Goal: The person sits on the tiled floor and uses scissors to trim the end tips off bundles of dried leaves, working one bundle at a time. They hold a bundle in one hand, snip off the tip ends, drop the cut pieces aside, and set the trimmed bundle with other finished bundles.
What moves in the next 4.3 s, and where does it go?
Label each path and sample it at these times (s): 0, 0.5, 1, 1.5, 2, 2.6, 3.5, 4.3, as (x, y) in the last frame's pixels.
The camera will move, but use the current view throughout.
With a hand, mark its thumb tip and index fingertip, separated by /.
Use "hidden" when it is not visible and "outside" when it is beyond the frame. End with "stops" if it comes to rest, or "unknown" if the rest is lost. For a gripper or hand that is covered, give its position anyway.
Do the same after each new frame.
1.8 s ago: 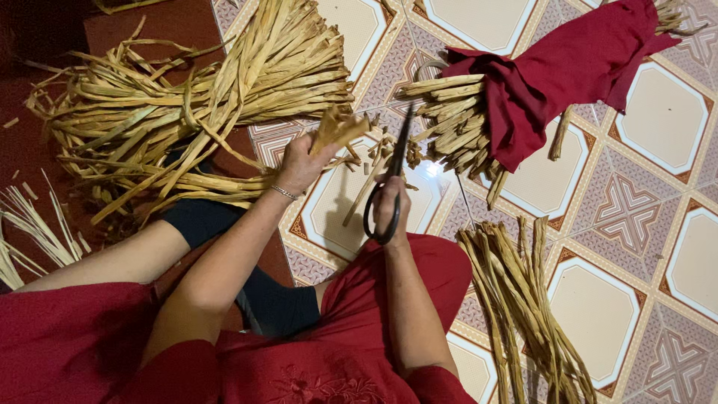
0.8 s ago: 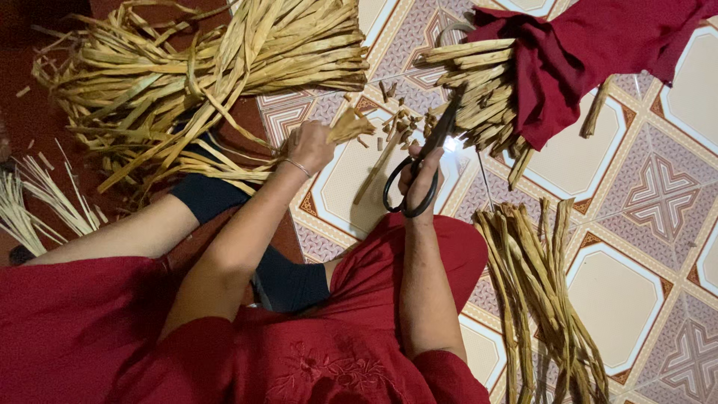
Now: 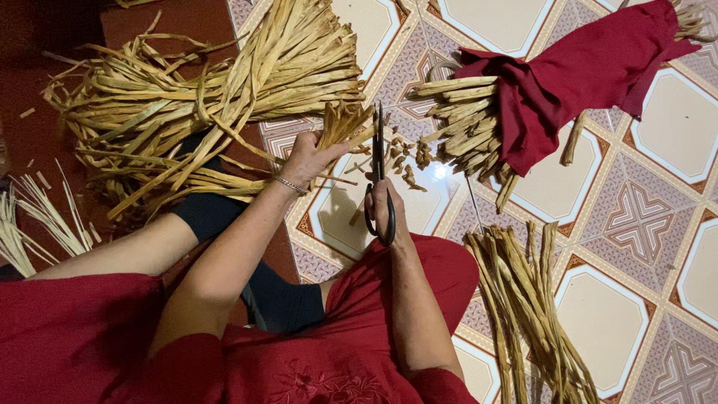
black metal scissors: (379, 177) (377, 184) (338, 156) (324, 197) (335, 233) (335, 233) (335, 233) (366, 166)
small bunch of dried leaves: (241, 186) (236, 192) (278, 178) (319, 179) (404, 196) (474, 195) (467, 224) (203, 115)
left hand: (347, 147)/(345, 145) (343, 152)/(339, 152) (391, 175)/(400, 170) (408, 179)/(418, 174) (414, 206)/(415, 150) (310, 167)/(306, 174) (436, 101)/(453, 110) (254, 3)/(244, 23)
right hand: (383, 182)/(366, 180) (389, 180)/(371, 186) (360, 172)/(373, 160) (368, 210)/(375, 185) (456, 204)/(456, 199) (563, 213)/(558, 202) (566, 338)/(556, 319) (360, 176)/(369, 162)

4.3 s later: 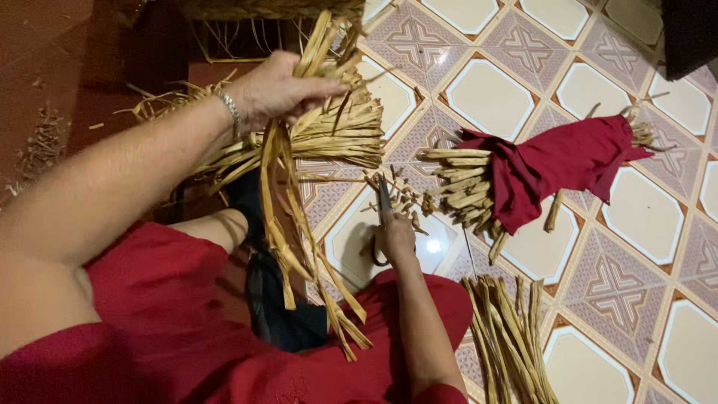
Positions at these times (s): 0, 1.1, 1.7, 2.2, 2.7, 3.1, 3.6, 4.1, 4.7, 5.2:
black metal scissors: (385, 215) (396, 216) (320, 205) (336, 209) (358, 212) (353, 213) (370, 218) (350, 231) (364, 222) (376, 217)
small bunch of dried leaves: (280, 151) (252, 175) (263, 189) (268, 195) (264, 196) (265, 213) (264, 213) (253, 187) (256, 200) (261, 205)
left hand: (339, 87)/(326, 97) (283, 137)/(282, 141) (304, 160)/(303, 153) (314, 176)/(308, 160) (309, 156)/(307, 162) (321, 196)/(332, 181) (318, 193)/(323, 189) (294, 146)/(298, 153) (295, 180)/(308, 173) (293, 196)/(308, 192)
right hand: (372, 227)/(382, 217) (394, 231)/(405, 224) (331, 236)/(312, 217) (332, 242)/(331, 223) (360, 242)/(347, 219) (355, 243)/(343, 214) (369, 244)/(354, 228) (361, 248)/(328, 237) (375, 237)/(346, 224) (388, 229)/(356, 220)

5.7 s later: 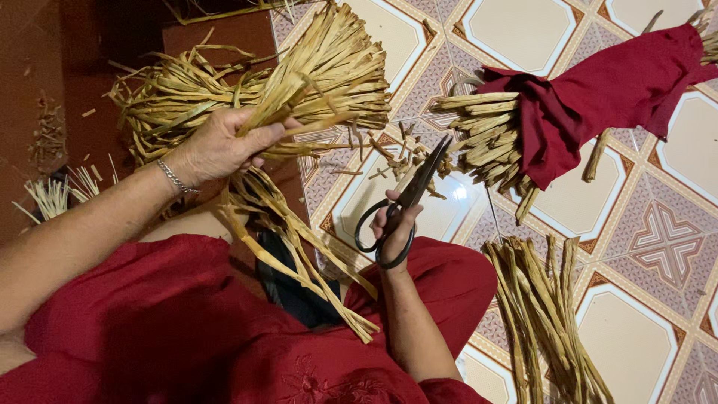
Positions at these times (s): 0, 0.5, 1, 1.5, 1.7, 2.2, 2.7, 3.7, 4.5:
black metal scissors: (406, 201) (349, 215) (344, 226) (358, 205) (362, 207) (338, 204) (360, 192) (389, 187) (390, 189)
small bunch of dried leaves: (245, 174) (245, 174) (246, 172) (244, 174) (245, 172) (249, 172) (248, 172) (285, 170) (567, 172)
left hand: (282, 132)/(296, 127) (277, 128)/(293, 124) (279, 129)/(296, 125) (275, 135)/(293, 132) (275, 133)/(294, 131) (281, 135)/(301, 133) (281, 133)/(301, 131) (306, 112)/(313, 110) (339, 141)/(358, 99)
right hand: (422, 206)/(386, 194) (378, 210)/(330, 210) (367, 224)/(325, 220) (381, 202)/(341, 203) (381, 203)/(345, 206) (365, 200)/(320, 203) (380, 183)/(340, 190) (374, 195)/(391, 183) (602, 167)/(594, 162)

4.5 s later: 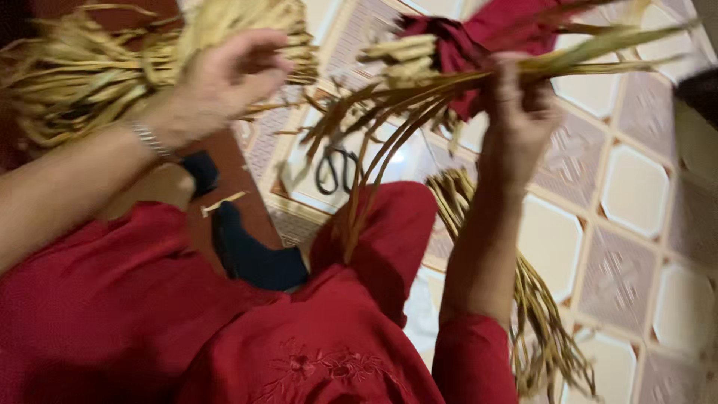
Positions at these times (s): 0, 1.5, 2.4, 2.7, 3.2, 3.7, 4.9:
small bunch of dried leaves: (482, 79) (503, 275) hidden hidden hidden hidden hidden
small bunch of dried leaves: hidden hidden hidden hidden (160, 66) (187, 128) (198, 138)
left hand: (282, 78)/(291, 35) (247, 83)/(245, 53) (216, 52)/(209, 33) (217, 83)/(172, 51) (181, 55)/(166, 27) (205, 137)/(204, 118) (256, 71)/(253, 70)
right hand: (508, 67)/(501, 65) (535, 310)/(518, 318) (400, 161)/(395, 171) (361, 135)/(357, 147) (349, 140)/(349, 151) (334, 161)/(347, 156) (330, 148)/(340, 135)

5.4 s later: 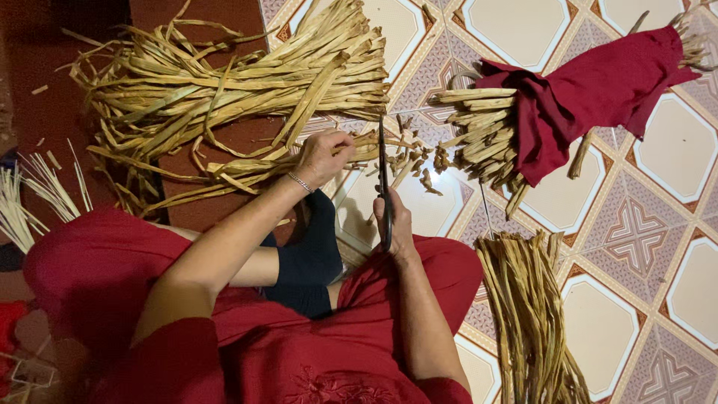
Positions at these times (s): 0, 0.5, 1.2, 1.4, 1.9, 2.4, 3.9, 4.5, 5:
black metal scissors: (384, 185) (409, 182) (404, 181) (401, 180) (399, 187) (401, 185) (395, 190) stops
left hand: (353, 148)/(352, 145) (197, 80)/(159, 50) (308, 116)/(297, 85) (316, 105)/(316, 93) (346, 153)/(346, 153) (339, 154)/(338, 155) (350, 166)/(347, 154) (346, 168)/(347, 155) (348, 164)/(347, 162)
right hand: (378, 199)/(382, 188) (407, 186)/(395, 187) (406, 181)/(391, 184) (403, 183)/(386, 184) (408, 190)/(388, 178) (402, 193)/(391, 183) (404, 197)/(383, 184) (400, 197)/(380, 190) (397, 198)/(378, 196)

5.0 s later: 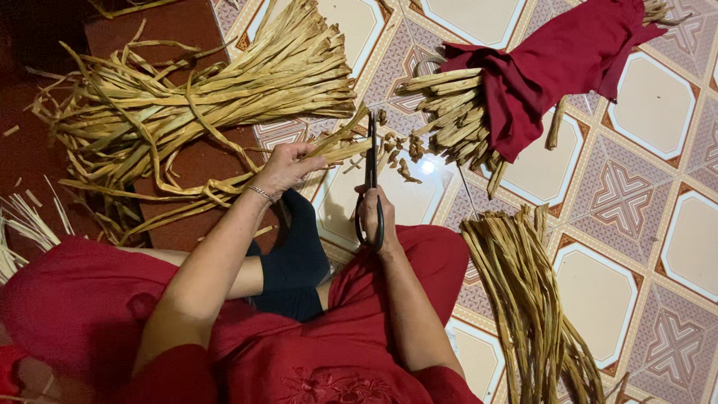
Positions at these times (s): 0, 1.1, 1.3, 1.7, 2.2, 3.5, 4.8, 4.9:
black metal scissors: (371, 183) (382, 181) (379, 181) (374, 182) (375, 183) (372, 183) (374, 182) (387, 185)
small bunch of dried leaves: (236, 185) (237, 184) (238, 178) (247, 176) stops
left hand: (324, 161)/(324, 160) (311, 151)/(307, 145) (320, 144)/(312, 121) (367, 144)/(366, 141) (365, 145)/(365, 144) (365, 136)/(363, 137) (363, 146)/(361, 150) (359, 146)/(358, 148)
right hand: (376, 189)/(359, 190) (380, 189)/(371, 181) (371, 191)/(377, 178) (383, 194)/(366, 176) (375, 196)/(366, 193) (383, 195)/(364, 181) (378, 193)/(365, 195) (390, 189)/(372, 192)

